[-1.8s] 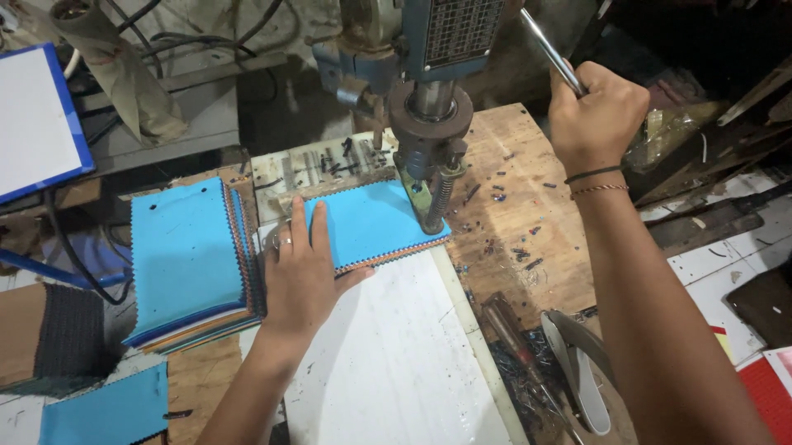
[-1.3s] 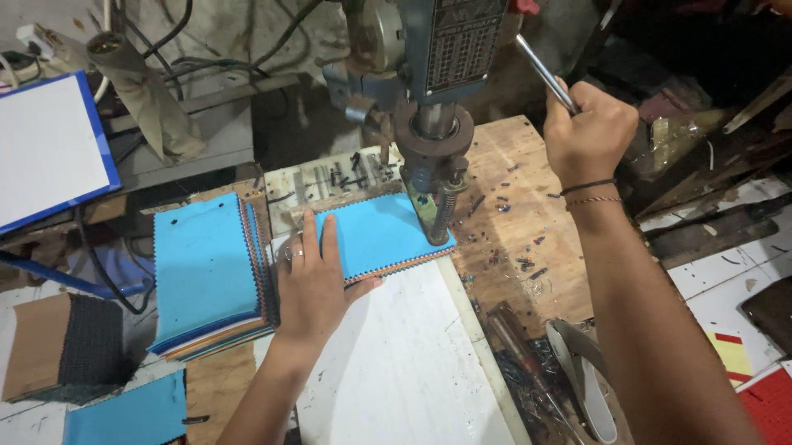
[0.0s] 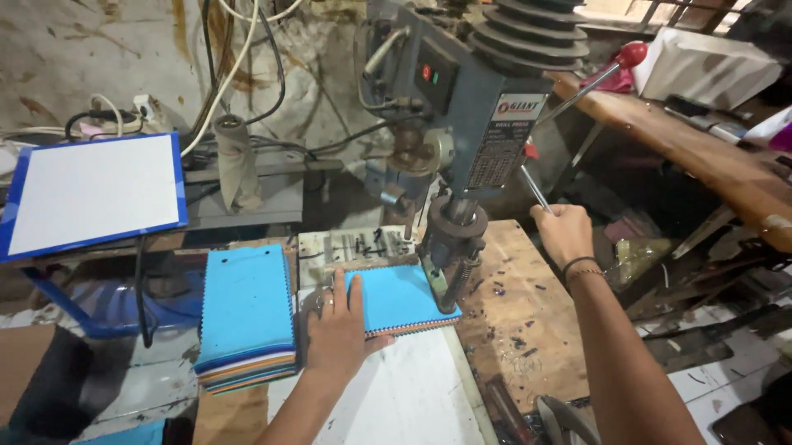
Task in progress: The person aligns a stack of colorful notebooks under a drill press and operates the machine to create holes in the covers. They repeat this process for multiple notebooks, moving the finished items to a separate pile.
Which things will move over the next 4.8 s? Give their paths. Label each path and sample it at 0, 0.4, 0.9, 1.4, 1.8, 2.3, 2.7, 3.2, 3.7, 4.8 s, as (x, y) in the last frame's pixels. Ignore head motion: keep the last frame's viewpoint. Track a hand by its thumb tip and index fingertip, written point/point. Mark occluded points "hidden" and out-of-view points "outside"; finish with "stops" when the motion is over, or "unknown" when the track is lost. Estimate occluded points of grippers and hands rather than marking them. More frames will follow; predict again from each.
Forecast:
right hand: (537, 214)/(556, 230) (533, 211)/(549, 230) (534, 211)/(545, 231) (532, 209)/(544, 230) (532, 208)/(546, 229) (531, 208)/(545, 229) (530, 209)/(541, 229) (528, 208)/(538, 227) (526, 207)/(533, 227) (518, 206)/(529, 221)

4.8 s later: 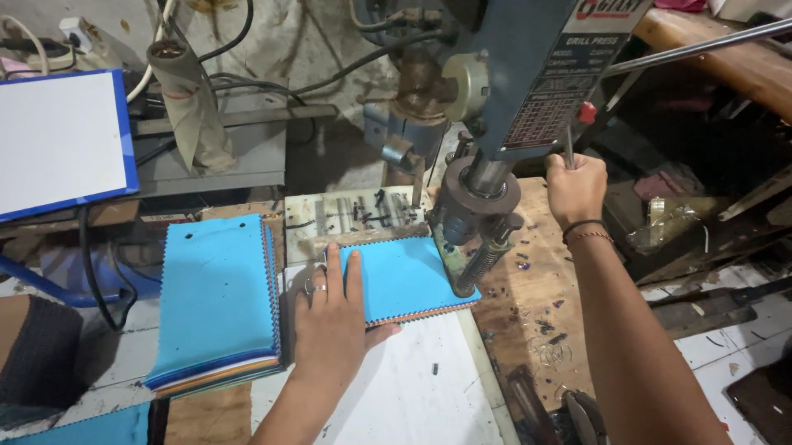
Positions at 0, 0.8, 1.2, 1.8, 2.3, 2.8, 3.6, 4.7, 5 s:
blue and green fabric swatch stack: (401, 279) (399, 280) (397, 280) (398, 278) (397, 293) (403, 292) (397, 288) outside outside
drill press feed lever with red knobs: (569, 146) (568, 142) (628, 83) (588, 95) stops
left hand: (399, 331)/(350, 253) (397, 331)/(349, 255) (395, 329)/(346, 254) (394, 326)/(346, 254) (388, 291)/(333, 250) (384, 281)/(319, 264) (377, 275)/(305, 257) outside outside/(345, 438)
right hand: (555, 163)/(570, 184) (559, 164)/(571, 189) (708, 64)/(721, 65) (607, 70)/(612, 70) (441, 399)/(429, 381) (501, 362)/(498, 356) (471, 291)/(473, 278) (474, 432)/(456, 392) outside/(539, 401)

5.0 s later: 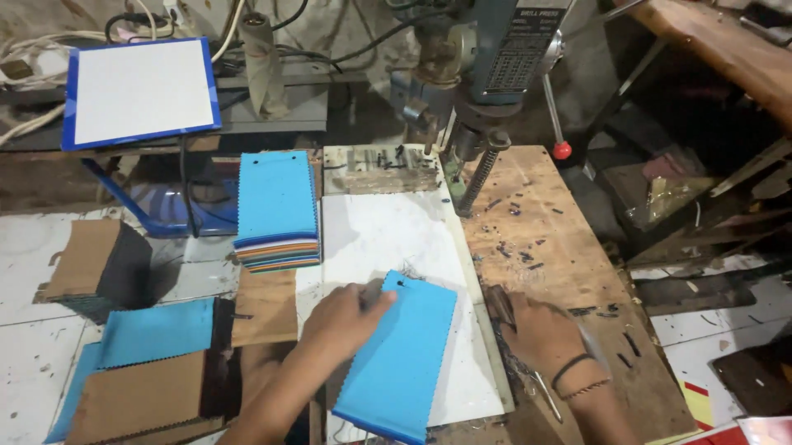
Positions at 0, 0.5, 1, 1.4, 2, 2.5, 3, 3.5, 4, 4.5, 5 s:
blue and green fabric swatch stack: (398, 356) (405, 364) (405, 360) (405, 360) (408, 361) (410, 358) (414, 356) (415, 360) (435, 344) (408, 292) (397, 345)
brown-handled screwdriver: (507, 321) (533, 286) (496, 281) (487, 282) (545, 294) hidden hidden hidden (520, 308) stops
left hand: (392, 296)/(366, 295) (429, 311)/(397, 302) (418, 286)/(392, 268) (418, 286)/(395, 267) (424, 290)/(405, 271) (423, 294)/(407, 277) (424, 297)/(408, 280) (426, 298)/(408, 277) (397, 376)/(379, 354) (356, 329)/(346, 298) (335, 413)/(330, 383)
right hand: (504, 326)/(513, 300) (525, 309)/(533, 264) (488, 298)/(500, 252) (477, 298)/(491, 255) (512, 301)/(530, 266) (460, 293)/(459, 265) (432, 301)/(439, 301) (437, 299)/(424, 295) (470, 290)/(461, 270) (471, 318)/(477, 285) (503, 334)/(497, 314)

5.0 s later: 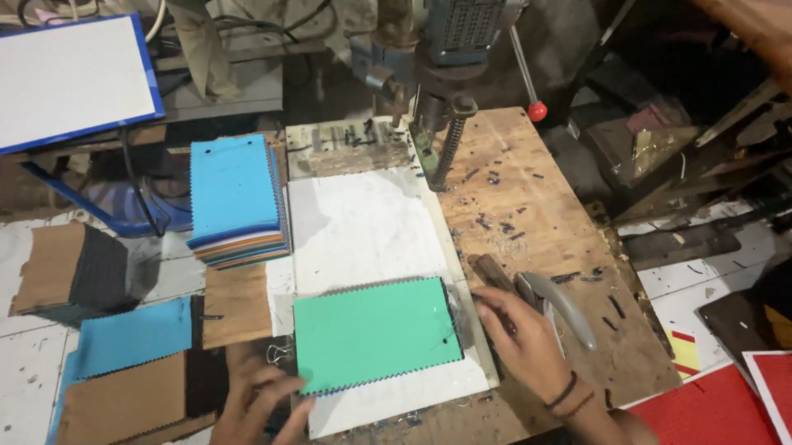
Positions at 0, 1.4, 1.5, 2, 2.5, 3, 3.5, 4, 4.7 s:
blue and green fabric swatch stack: (375, 335) (369, 336) (369, 337) (362, 340) (384, 319) (401, 290) (402, 213) (384, 188) (384, 186)
left hand: (314, 411)/(306, 383) (305, 314)/(280, 330) (305, 320)/(277, 328) (294, 329)/(273, 332) (313, 314)/(293, 303) (337, 283)/(313, 273) (343, 203)/(322, 191) (329, 178)/(302, 164) (325, 171)/(299, 154)
right hand: (483, 314)/(476, 294) (408, 307)/(427, 272) (408, 307)/(428, 271) (407, 311)/(423, 274) (425, 293)/(444, 257) (452, 248)/(467, 236) (452, 183)/(458, 185) (444, 167)/(443, 169) (442, 168)/(444, 174)

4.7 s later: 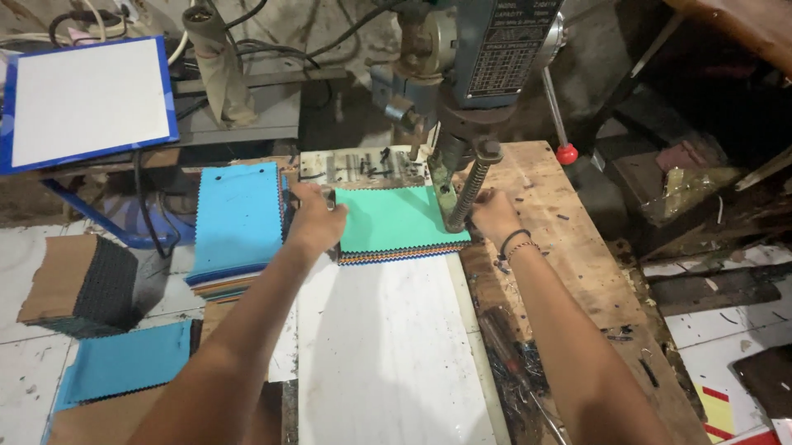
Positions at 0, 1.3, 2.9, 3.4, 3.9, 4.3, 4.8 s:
drill press feed lever with red knobs: (552, 42) (552, 42) (552, 42) (566, 51) (562, 24) outside (603, 10)
left hand: (338, 206)/(312, 186) (360, 270)/(359, 238) (397, 263)/(359, 205) stops
right hand: (461, 205)/(463, 211) (468, 202)/(469, 216) (620, 80)/(593, 129) (587, 11)/(606, 111) outside outside outside

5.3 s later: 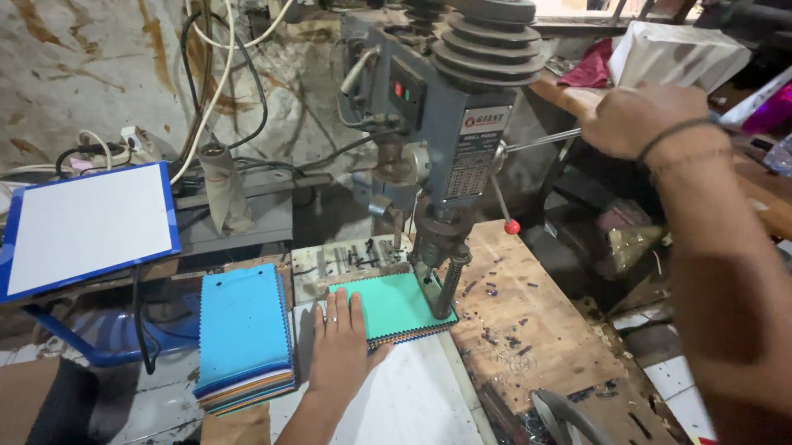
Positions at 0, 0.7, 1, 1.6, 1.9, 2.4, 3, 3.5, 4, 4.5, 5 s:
drill press feed lever with red knobs: (526, 145) (518, 149) (518, 149) (518, 154) (517, 155) (518, 156) (516, 158) (516, 159) (517, 161) (523, 163) (524, 166)
right hand: (582, 112)/(609, 152) (537, 145)/(571, 166) (537, 144)/(574, 168) (539, 149)/(581, 178) (539, 152)/(574, 180) (539, 155)/(583, 187) (540, 158)/(563, 177) (537, 162)/(565, 177) (541, 158)/(566, 180) (556, 155)/(567, 180) (563, 159)/(578, 198)

